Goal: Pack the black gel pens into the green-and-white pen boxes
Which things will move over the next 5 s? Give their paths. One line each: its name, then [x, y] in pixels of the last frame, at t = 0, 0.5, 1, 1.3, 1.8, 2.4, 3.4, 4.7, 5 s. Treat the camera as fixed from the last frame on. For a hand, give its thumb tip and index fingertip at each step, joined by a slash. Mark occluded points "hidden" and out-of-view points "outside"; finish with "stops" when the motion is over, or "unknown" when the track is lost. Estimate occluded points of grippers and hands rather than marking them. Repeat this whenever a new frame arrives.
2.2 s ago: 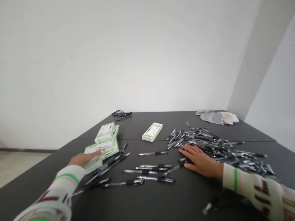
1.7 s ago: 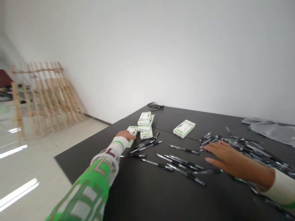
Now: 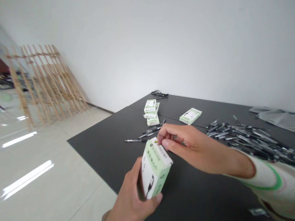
green-and-white pen box: [155, 169] [169, 190] [171, 189] [154, 176] [130, 170] [142, 173] [148, 169] [124, 156] [129, 154]
black gel pen: [136, 141] [136, 141] [136, 141] [136, 141] [143, 141] [179, 144] [149, 156] hidden hidden
left hand: [158, 191]/[153, 162] outside/[185, 197] unknown
right hand: [163, 148]/[159, 152] [166, 158]/[169, 164] [165, 180]/[178, 185] [171, 144]/[171, 146] [144, 145]/[144, 140] [182, 118]/[181, 126] [154, 148]/[148, 144] [158, 133]/[155, 130] [162, 137]/[161, 134]

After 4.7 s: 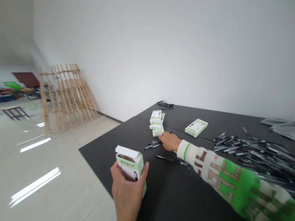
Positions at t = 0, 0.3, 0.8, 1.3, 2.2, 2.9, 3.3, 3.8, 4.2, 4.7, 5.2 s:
green-and-white pen box: [131, 169] [135, 166] [145, 168] [155, 171] [156, 176] [143, 166] [152, 167] [165, 176] [170, 178] [173, 177] [175, 175]
black gel pen: [158, 144] [160, 145] [170, 134] [163, 141] [146, 157] hidden hidden hidden hidden hidden hidden
black gel pen: [173, 160] [173, 160] [173, 160] [173, 160] hidden hidden [186, 135] [196, 144] hidden hidden hidden
black gel pen: hidden [162, 147] [169, 144] stops
left hand: [146, 161]/[124, 160] [150, 161]/[131, 158] [158, 168]/[138, 157] [166, 172]/[147, 158] [168, 169]/[150, 159] [158, 162]/[139, 157] [166, 165]/[146, 158] [177, 177]/[156, 164] [181, 177]/[164, 164] [185, 178]/[167, 166] [185, 179]/[167, 164]
right hand: [164, 144]/[161, 142] [168, 149]/[167, 146] [173, 133]/[172, 133] [166, 143]/[167, 147] [154, 158]/[144, 153] unknown

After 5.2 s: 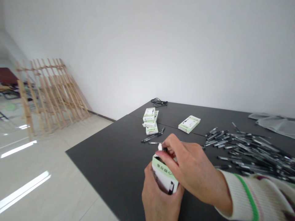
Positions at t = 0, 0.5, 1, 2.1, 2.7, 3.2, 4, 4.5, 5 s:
green-and-white pen box: [165, 173] [140, 171] [144, 166] [167, 173] [164, 171] [162, 170] [150, 170] [165, 175] [173, 179]
black gel pen: hidden [182, 155] [181, 155] [192, 154] hidden hidden hidden hidden hidden
left hand: [176, 176]/[158, 162] [158, 167]/[134, 161] [160, 162]/[137, 157] [176, 175]/[157, 160] [174, 174]/[158, 159] [171, 173]/[156, 160] [165, 170]/[142, 159] [174, 177]/[156, 159] [179, 182]/[163, 162]
right hand: [160, 153]/[163, 152] [172, 144]/[177, 148] [192, 161]/[190, 157] [190, 152]/[200, 165] [169, 169]/[170, 174] [165, 170]/[165, 176] [195, 158]/[199, 161] unknown

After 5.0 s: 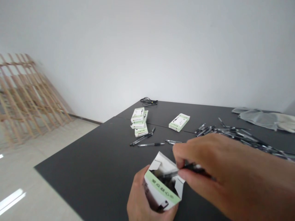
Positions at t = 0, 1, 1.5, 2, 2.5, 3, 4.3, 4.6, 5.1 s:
green-and-white pen box: [163, 185] [137, 178] [149, 180] [157, 180] [154, 181] [128, 178] [157, 177] [154, 176] [118, 179]
black gel pen: [184, 167] [184, 167] [183, 151] hidden hidden hidden hidden hidden hidden
black gel pen: [181, 145] [181, 145] [181, 145] [181, 145] [181, 145] [182, 145] [167, 167] [151, 173] hidden
left hand: [169, 187]/[152, 167] [153, 173]/[127, 167] [162, 177]/[137, 165] [169, 183]/[151, 165] [164, 183]/[147, 165] [147, 173]/[119, 167] [169, 184]/[150, 163] [164, 182]/[145, 163] [135, 172]/[107, 171]

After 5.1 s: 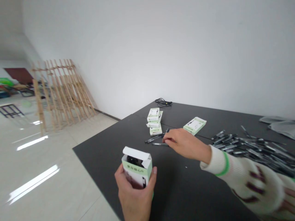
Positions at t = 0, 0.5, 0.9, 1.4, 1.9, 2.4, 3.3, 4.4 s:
green-and-white pen box: [137, 169] [131, 164] [144, 168] [151, 169] [147, 171] [149, 168] [131, 166] [148, 166]
black gel pen: [161, 144] [161, 139] [158, 150] [164, 161] hidden hidden hidden hidden
left hand: [152, 166]/[128, 160] [146, 163]/[122, 157] [158, 166]/[133, 156] [162, 170]/[139, 156] [161, 168]/[140, 155] [161, 170]/[141, 155] [145, 161]/[122, 155] [160, 168]/[140, 152]
right hand: [166, 142]/[164, 145] [162, 139]/[161, 139] [170, 148]/[167, 153] [182, 147]/[186, 155] [148, 158]/[146, 157] [146, 161]/[155, 168] [163, 138]/[161, 134] [154, 160]/[155, 164]

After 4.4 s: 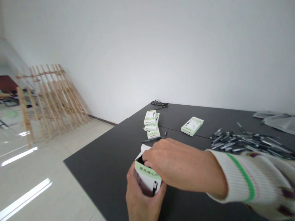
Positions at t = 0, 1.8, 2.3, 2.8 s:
green-and-white pen box: [148, 174] [207, 126] [196, 120] [193, 120]
left hand: [161, 175]/[138, 159] [144, 164]/[126, 150] [141, 146]/[134, 138] [155, 109]/[152, 107]
right hand: [154, 169]/[156, 173] [212, 112]/[211, 112] [199, 113]/[200, 113] [202, 115]/[202, 114]

